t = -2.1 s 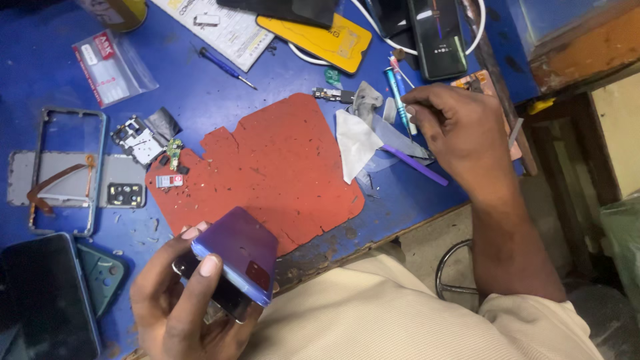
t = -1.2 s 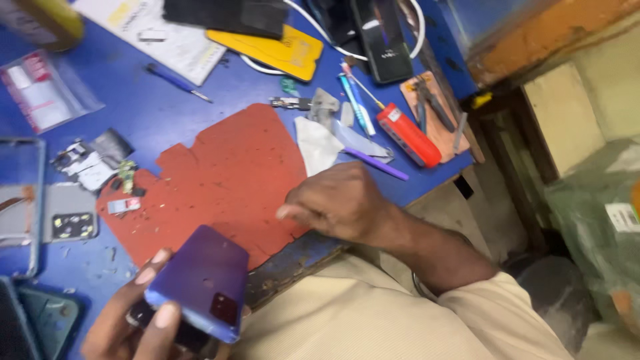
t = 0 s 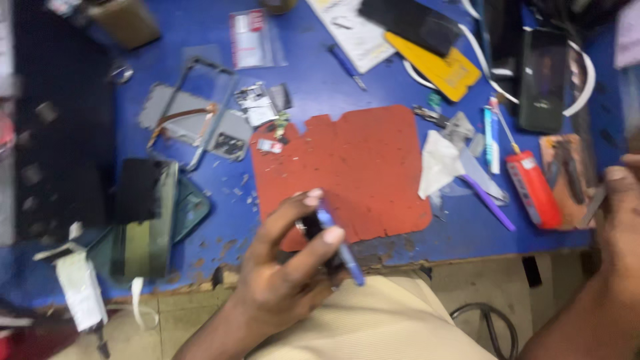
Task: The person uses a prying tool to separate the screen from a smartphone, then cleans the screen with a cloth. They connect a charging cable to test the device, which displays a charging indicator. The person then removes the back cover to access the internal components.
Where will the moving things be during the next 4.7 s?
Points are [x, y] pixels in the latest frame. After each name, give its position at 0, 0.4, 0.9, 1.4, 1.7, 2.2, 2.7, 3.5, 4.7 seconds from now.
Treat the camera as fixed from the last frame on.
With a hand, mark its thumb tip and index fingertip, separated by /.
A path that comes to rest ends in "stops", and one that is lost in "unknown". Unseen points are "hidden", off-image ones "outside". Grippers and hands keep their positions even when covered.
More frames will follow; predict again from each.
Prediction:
purple smartphone with loose screen: [335, 245] [323, 260] [304, 272] [320, 246] [316, 250] [312, 242] [318, 243] [315, 252] [329, 236]
flat silver cutter blade: [594, 205] [499, 179] [375, 145] [345, 181] [353, 178] stops
teal-handled prying tool: [489, 135] [489, 135] [489, 135] [489, 135] [489, 135] [489, 135] [505, 122] hidden [455, 265]
left hand: [341, 267]/[337, 234] [330, 277]/[320, 275] [324, 302]/[288, 282] [332, 273]/[313, 252] [330, 275]/[309, 252] [335, 269]/[307, 244] [343, 276]/[318, 244] [331, 280]/[299, 255] [342, 267]/[334, 229]
right hand: [612, 173]/[617, 165] [438, 146]/[436, 136] [376, 139]/[371, 106] [348, 194]/[339, 175] [486, 94]/[483, 88] [508, 129]/[511, 116] [495, 135]/[510, 98] unknown

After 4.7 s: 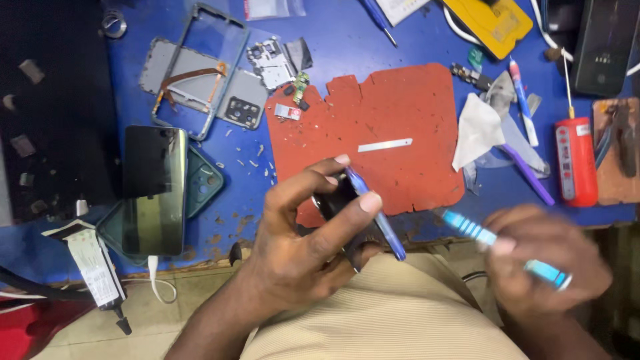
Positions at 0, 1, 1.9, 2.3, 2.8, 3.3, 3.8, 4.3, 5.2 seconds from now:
purple smartphone with loose screen: [362, 215] [371, 217] [377, 220] [378, 221] [376, 221] [376, 219] [378, 220] [378, 220] [372, 217]
teal-handled prying tool: [503, 248] [392, 262] [392, 263] [390, 262] [395, 265] [392, 263] [389, 260] [391, 263] [384, 258]
left hand: [374, 247]/[372, 208] [379, 241]/[385, 202] [382, 243]/[395, 207] [380, 243]/[396, 209] [380, 245]/[393, 209] [381, 244]/[394, 208] [381, 245]/[396, 211] [374, 243]/[397, 210] [375, 241]/[390, 202]
right hand: [497, 245]/[506, 235] [384, 255]/[389, 237] [388, 255]/[393, 241] [385, 256]/[391, 240] [385, 258]/[393, 240] [383, 255]/[390, 237] [383, 252]/[389, 238] [383, 255]/[389, 240] [377, 249]/[384, 235]

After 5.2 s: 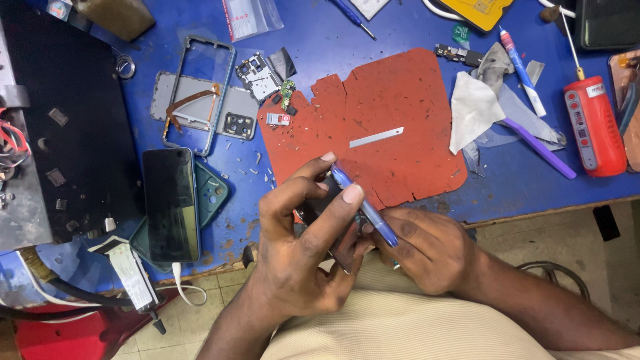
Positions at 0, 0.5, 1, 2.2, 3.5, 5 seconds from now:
purple smartphone with loose screen: [351, 209] [352, 208] [353, 207] [353, 208] [348, 207] [343, 194]
teal-handled prying tool: [382, 249] [382, 246] [386, 251] [383, 245] [381, 242] [518, 217]
left hand: [364, 233]/[358, 193] [369, 234]/[358, 193] [363, 230]/[360, 190] [361, 235]/[356, 188] [358, 236]/[347, 188] [351, 227]/[340, 167]
right hand: [378, 240]/[382, 225] [378, 240]/[380, 226] [381, 240]/[381, 226] [381, 237]/[379, 223] [379, 236]/[380, 222] [493, 218]/[497, 198]

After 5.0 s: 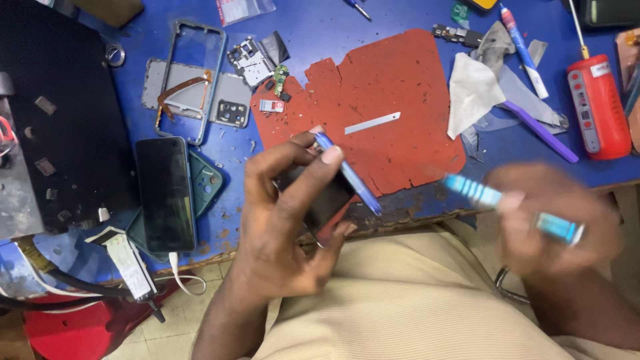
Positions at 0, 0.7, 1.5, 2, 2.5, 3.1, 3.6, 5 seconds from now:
purple smartphone with loose screen: [335, 185] [387, 164] [434, 115] [444, 97] [421, 85] [388, 155] [358, 181] [305, 190]
teal-handled prying tool: [510, 207] [462, 111] stops
metal tweezers: hidden hidden hidden hidden outside [355, 108] hidden outside
left hand: [344, 219]/[331, 157] [353, 227]/[355, 163] outside outside outside [323, 141]/[316, 121] [382, 232]/[338, 135] [339, 235]/[291, 183]
right hand: [485, 209]/[489, 189] [415, 194]/[428, 115] [390, 136]/[402, 55] [412, 118]/[429, 41] [391, 134]/[396, 55] [359, 226]/[336, 141] [341, 224]/[323, 119] outside

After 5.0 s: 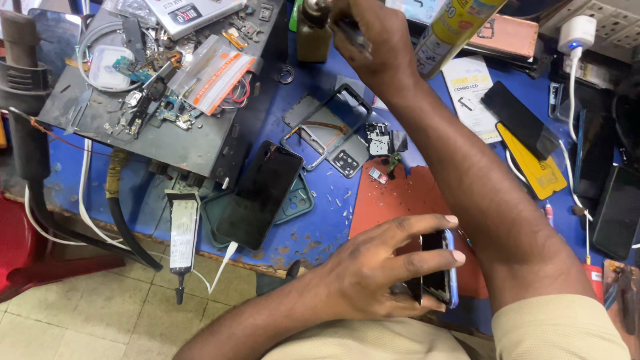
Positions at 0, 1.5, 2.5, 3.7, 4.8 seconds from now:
purple smartphone with loose screen: [438, 268] [454, 264] [458, 271] [456, 271] [453, 237]
metal tweezers: [352, 38] [463, 338] [452, 332] [446, 333] [498, 255]
left hand: [435, 310]/[453, 261] [456, 323]/[477, 258] [459, 320]/[481, 263] [450, 309]/[481, 265] [457, 285]/[471, 186]
right hand: [334, 28]/[337, 15] outside/[485, 353] [431, 302]/[452, 304] [423, 306]/[448, 310] [462, 252]/[482, 229]

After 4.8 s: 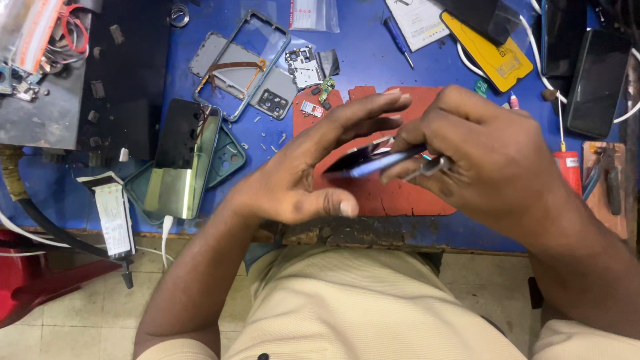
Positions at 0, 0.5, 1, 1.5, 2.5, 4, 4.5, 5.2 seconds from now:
purple smartphone with loose screen: [375, 160] [360, 138] [364, 181] [371, 207] [371, 209] [368, 212] stops
metal tweezers: [430, 168] [422, 158] [446, 198] [469, 239] [515, 190] [400, 247] [405, 253] [401, 254]
left hand: [364, 219]/[375, 91] [399, 166]/[371, 114] [398, 205]/[381, 150] [395, 232]/[381, 202] [403, 232]/[370, 213] [401, 238]/[361, 215] [401, 237]/[358, 217] [397, 241]/[356, 218]
right hand: [391, 174]/[405, 142] [383, 162]/[392, 140] [414, 200]/[418, 180] [412, 209]/[425, 187] [540, 176]/[501, 195] [385, 243]/[399, 234] [384, 245]/[396, 230] [376, 245]/[395, 230]

